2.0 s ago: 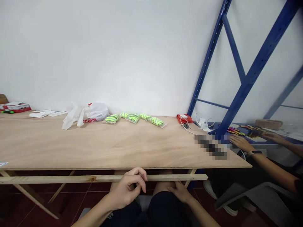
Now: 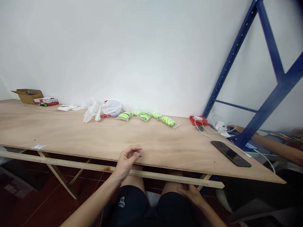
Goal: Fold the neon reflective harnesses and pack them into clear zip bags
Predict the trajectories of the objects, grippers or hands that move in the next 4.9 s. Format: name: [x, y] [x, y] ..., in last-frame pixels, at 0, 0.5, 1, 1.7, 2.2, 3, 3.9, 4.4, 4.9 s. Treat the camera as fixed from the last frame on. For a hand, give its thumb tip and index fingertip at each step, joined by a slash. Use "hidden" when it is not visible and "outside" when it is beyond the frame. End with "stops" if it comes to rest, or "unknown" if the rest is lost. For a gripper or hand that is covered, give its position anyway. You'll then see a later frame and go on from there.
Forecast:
left hand: [140, 154]/[141, 151] [135, 162]/[126, 156] [136, 160]/[127, 157] [158, 156]/[153, 154] [165, 150]/[157, 151] [165, 163]/[167, 169] [170, 170]/[180, 173] [164, 163]/[170, 165] [166, 165]/[163, 161]

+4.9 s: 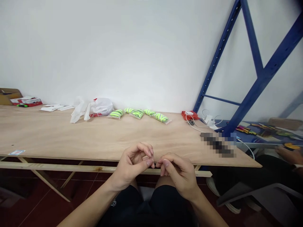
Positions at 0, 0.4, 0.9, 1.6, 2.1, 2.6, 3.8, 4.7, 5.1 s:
neon reflective harness: [161, 117] [161, 117] [161, 117] [161, 117] [161, 117] [161, 117] [145, 135] [161, 139] [170, 138]
clear zip bag: [164, 119] [164, 119] [164, 119] [164, 119] [164, 119] [164, 119] [141, 136] [158, 140] [167, 139]
left hand: [153, 162]/[150, 159] [157, 162]/[151, 161] [152, 162]/[158, 166] [153, 161]/[154, 161] [153, 161]/[152, 163] [143, 147]/[142, 149] [141, 138]/[140, 140] [158, 142]/[155, 145] [166, 146]/[163, 150]
right hand: [164, 160]/[158, 165] [157, 165]/[153, 159] [160, 161]/[154, 161] [156, 161]/[151, 160] [156, 162]/[150, 162] [160, 141]/[158, 142] [147, 135]/[147, 127] [163, 141]/[162, 135] [162, 150]/[166, 151]

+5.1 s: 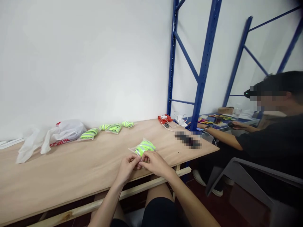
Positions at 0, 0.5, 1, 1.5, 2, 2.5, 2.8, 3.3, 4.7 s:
neon reflective harness: [145, 148] [143, 150] [139, 152] [143, 149] [140, 147] [144, 146] [149, 145] [162, 144] [153, 152]
clear zip bag: [143, 149] [143, 153] [145, 150] [146, 150] [143, 149] [144, 147] [136, 145] [138, 146] [138, 127]
left hand: [142, 157]/[141, 163] [144, 162]/[143, 169] [141, 154]/[142, 149] [140, 155]/[137, 143] [131, 149]/[131, 145] [137, 149]/[134, 144] [126, 142]/[125, 145] [130, 146]/[132, 137] [149, 142]/[149, 138]
right hand: [140, 163]/[144, 163] [144, 165]/[149, 170] [151, 145]/[155, 150] [153, 154]/[151, 144] [149, 156]/[147, 147] [149, 148]/[149, 143] [158, 141]/[157, 140] [170, 135]/[170, 137] [162, 139]/[163, 137]

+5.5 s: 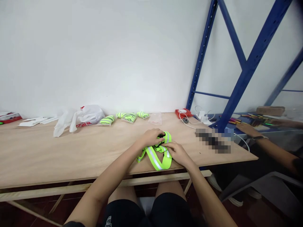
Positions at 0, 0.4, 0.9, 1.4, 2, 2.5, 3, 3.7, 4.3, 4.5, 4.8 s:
neon reflective harness: [158, 153] [157, 153] [157, 155] [156, 154] [157, 152] [157, 151] [157, 149] [159, 152] [170, 93] [166, 101] [171, 111]
left hand: [163, 137]/[165, 133] [158, 139]/[162, 136] [159, 139]/[159, 139] [159, 143]/[163, 136] [164, 137]/[162, 131] [163, 144]/[164, 136] [157, 140]/[161, 135] [158, 128]/[161, 127] [134, 123]/[136, 117] [130, 123]/[133, 119] [128, 120]/[129, 121]
right hand: [168, 148]/[161, 146] [168, 147]/[162, 146] [168, 147]/[161, 145] [168, 147]/[162, 143] [167, 145]/[164, 138] [169, 146]/[165, 140] [169, 145]/[167, 139] [161, 142]/[162, 133] [166, 90]/[170, 86] [163, 108]/[168, 97] [157, 124]/[157, 118]

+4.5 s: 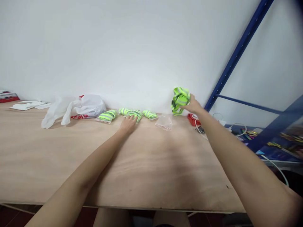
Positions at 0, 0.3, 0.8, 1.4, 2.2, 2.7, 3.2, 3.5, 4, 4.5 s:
neon reflective harness: [180, 101] [184, 114] stops
neon reflective harness: [134, 115] [134, 115] [139, 122] [140, 127] [140, 131] [140, 133] [133, 126] [131, 126] [159, 158] [145, 167]
clear zip bag: [134, 117] [134, 117] [140, 124] [142, 129] [142, 134] [143, 136] [131, 127] [130, 129] [159, 171] [147, 177]
left hand: [134, 122]/[138, 118] [131, 119]/[133, 119] [132, 130]/[134, 132] [142, 136]/[140, 140] [145, 142]/[147, 141] [142, 143]/[145, 143] [145, 145]/[143, 140] [139, 143]/[138, 145] [156, 162]/[153, 164] [178, 173]/[178, 177]
right hand: [178, 110]/[186, 98] [166, 129]/[167, 121] [166, 117]/[163, 115] [153, 128]/[156, 136] [145, 137]/[145, 144] [146, 142]/[146, 146] [144, 136]/[148, 144] [139, 138]/[144, 145] [166, 171]/[170, 178] [172, 175]/[166, 159]

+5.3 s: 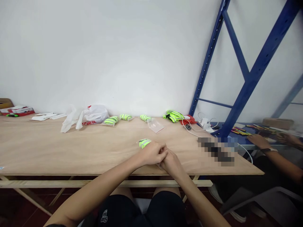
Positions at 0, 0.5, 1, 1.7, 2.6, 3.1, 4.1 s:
neon reflective harness: [145, 144] [157, 143] [172, 138] [163, 142] [152, 142] [157, 140] [154, 141]
clear zip bag: [146, 145] [160, 145] [142, 130] [136, 129] stops
left hand: [165, 151]/[165, 154] [146, 138]/[147, 136] [131, 124]/[129, 126] [156, 137]/[155, 134] [146, 131]/[143, 131] [150, 143]/[153, 144] [154, 141]/[153, 142]
right hand: [159, 156]/[156, 151] [166, 149]/[164, 144] [184, 141]/[180, 140] [173, 144]/[174, 142] [164, 150]/[158, 151] [157, 154]/[154, 149] [160, 148]/[158, 145]

